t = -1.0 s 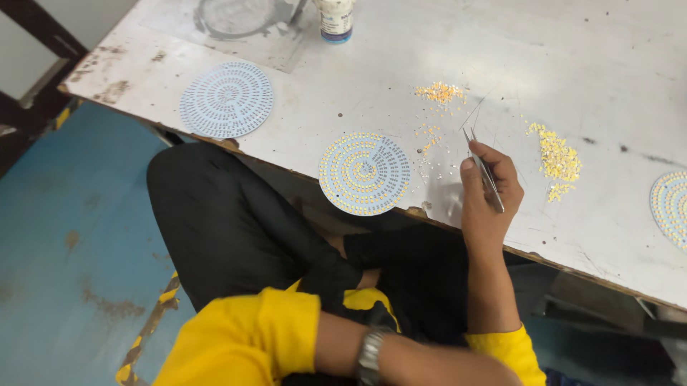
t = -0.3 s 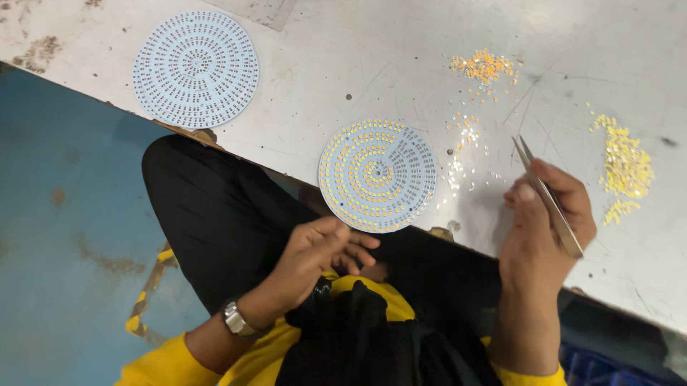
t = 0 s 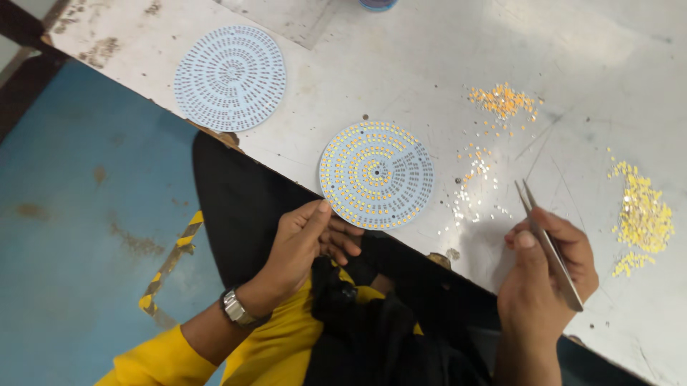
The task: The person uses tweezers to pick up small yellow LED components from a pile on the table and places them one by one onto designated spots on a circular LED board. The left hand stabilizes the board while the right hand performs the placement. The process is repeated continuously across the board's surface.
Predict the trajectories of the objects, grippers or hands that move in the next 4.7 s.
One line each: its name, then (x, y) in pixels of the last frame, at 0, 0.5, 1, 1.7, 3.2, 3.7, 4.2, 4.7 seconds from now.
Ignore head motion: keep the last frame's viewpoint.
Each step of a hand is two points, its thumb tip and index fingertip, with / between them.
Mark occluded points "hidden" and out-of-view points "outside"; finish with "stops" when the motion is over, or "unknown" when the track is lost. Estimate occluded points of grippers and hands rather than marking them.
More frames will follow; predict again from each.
metal tweezers: (550, 248) (585, 271) (608, 294) (603, 290) (522, 382) outside outside (610, 324)
round LED board partly filled with yellow LEDs: (378, 175) (364, 147) (381, 151) (406, 180) stops
left hand: (323, 203)/(350, 218) (301, 199)/(321, 171) (312, 208)/(338, 185) (279, 178)/(258, 132) (450, 110)/(439, 116) (450, 117)/(435, 118) (455, 117)/(442, 115) (454, 119)/(443, 114)
right hand: (526, 233)/(539, 220) (556, 257)/(573, 251) (579, 279)/(596, 275) (589, 285)/(591, 278) (503, 371)/(494, 348) outside outside (579, 325)/(597, 300)

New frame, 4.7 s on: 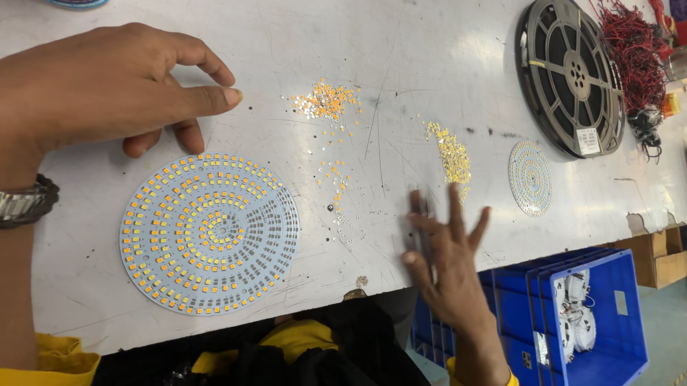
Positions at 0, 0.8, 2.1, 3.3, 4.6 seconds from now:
metal tweezers: (427, 231) (462, 233) (406, 208) (431, 211) (441, 221)
left hand: (227, 106)/(213, 100) (222, 106)/(211, 96) (246, 101)/(233, 84) (252, 96)/(240, 83) (258, 96)/(247, 83)
right hand: (413, 243)/(413, 215) (438, 237)/(440, 210) (391, 207)/(395, 208) (410, 212)/(416, 212) (415, 230)/(443, 184)

